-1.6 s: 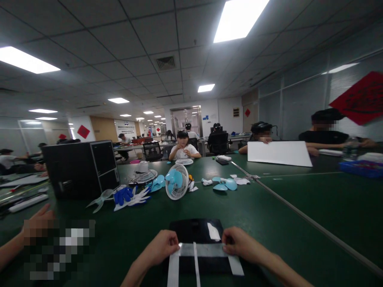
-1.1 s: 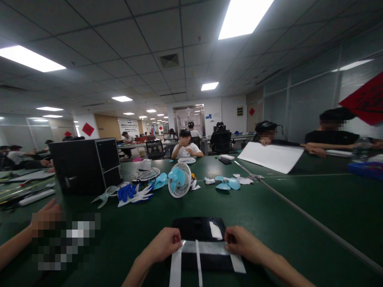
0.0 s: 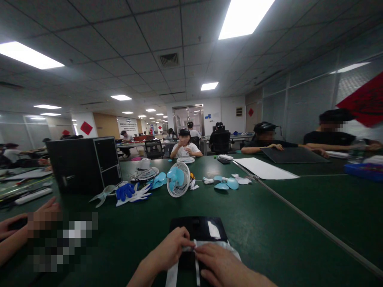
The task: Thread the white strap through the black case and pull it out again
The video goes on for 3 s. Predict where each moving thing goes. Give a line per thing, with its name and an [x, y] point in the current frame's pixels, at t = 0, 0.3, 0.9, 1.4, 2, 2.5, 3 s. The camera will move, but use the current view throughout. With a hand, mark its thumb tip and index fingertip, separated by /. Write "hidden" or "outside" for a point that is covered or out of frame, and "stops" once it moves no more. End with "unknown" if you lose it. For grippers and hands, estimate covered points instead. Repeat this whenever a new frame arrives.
left hand: [182, 247]/[198, 250] [183, 246]/[198, 249] [185, 248]/[196, 252] [178, 248]/[184, 252] [174, 248]/[180, 251] [177, 243]/[180, 246] [161, 226]/[159, 218]
right hand: [204, 277]/[191, 261] outside/[191, 267] [207, 269]/[195, 251] [228, 249]/[222, 256] [228, 251]/[223, 258] [228, 246]/[225, 250] [211, 233]/[203, 223]

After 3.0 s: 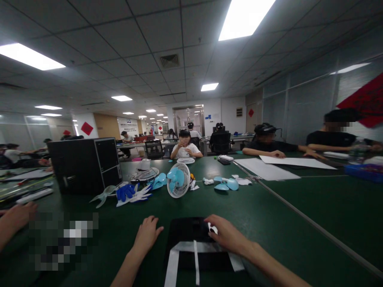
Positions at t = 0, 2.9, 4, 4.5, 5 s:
white three-pronged strap: [196, 247] [287, 218] [249, 210] stops
flat black case: [197, 243] [315, 256] [316, 252] [318, 249] [267, 234]
right hand: [211, 234]/[203, 224] [339, 257]/[332, 256] [318, 228]/[319, 230] [339, 238]/[342, 247] [268, 214]/[266, 213]

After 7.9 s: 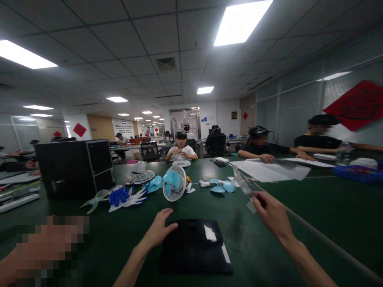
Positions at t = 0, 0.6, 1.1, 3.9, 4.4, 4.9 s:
white three-pronged strap: [244, 185] [195, 216] [195, 245] [192, 251] stops
left hand: [177, 221]/[175, 208] [173, 214]/[177, 220] [177, 242]/[172, 247] unknown
right hand: [253, 197]/[250, 197] [224, 220]/[224, 225] [224, 243]/[229, 249] outside/[189, 279] outside/[188, 276] [208, 253]/[204, 261]

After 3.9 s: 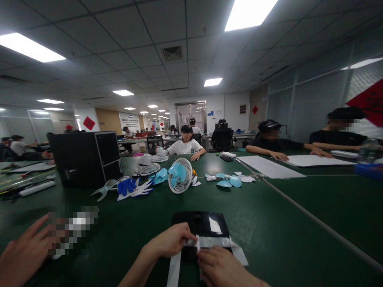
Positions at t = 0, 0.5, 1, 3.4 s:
white three-pronged strap: [198, 242] [198, 241] [198, 242] [210, 229]
flat black case: [200, 238] [200, 238] [200, 238] [216, 233]
right hand: [202, 277]/[195, 268] [202, 282]/[194, 265] [215, 245]/[210, 252] [216, 211]/[214, 208]

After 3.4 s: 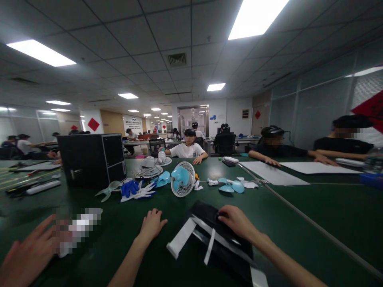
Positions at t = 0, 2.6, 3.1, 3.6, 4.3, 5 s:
white three-pronged strap: [213, 234] hidden [275, 208] [262, 216] stops
flat black case: [218, 239] hidden [364, 279] [362, 285] [346, 269] [225, 249]

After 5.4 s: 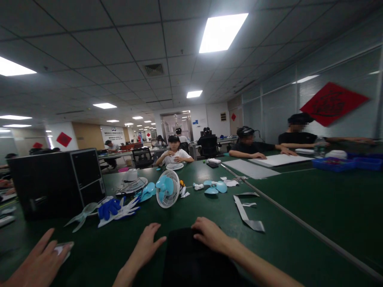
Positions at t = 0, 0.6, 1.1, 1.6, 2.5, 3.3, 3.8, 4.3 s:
white three-pronged strap: [242, 210] [242, 210] [240, 207] [242, 207] [219, 189] [189, 245] [189, 255] [189, 255]
left hand: [164, 237]/[161, 225] [172, 252]/[168, 230] [172, 251]/[168, 230] [172, 250]/[168, 229] [156, 218]/[157, 214] [173, 247]/[172, 249] [176, 253]/[171, 259] [173, 254]/[172, 257]
right hand: [196, 237]/[192, 228] [216, 247]/[210, 227] [237, 215]/[239, 211] [250, 219]/[246, 217] [237, 203]/[233, 202] [219, 244]/[216, 242] [218, 249]/[215, 249] [219, 249]/[216, 249]

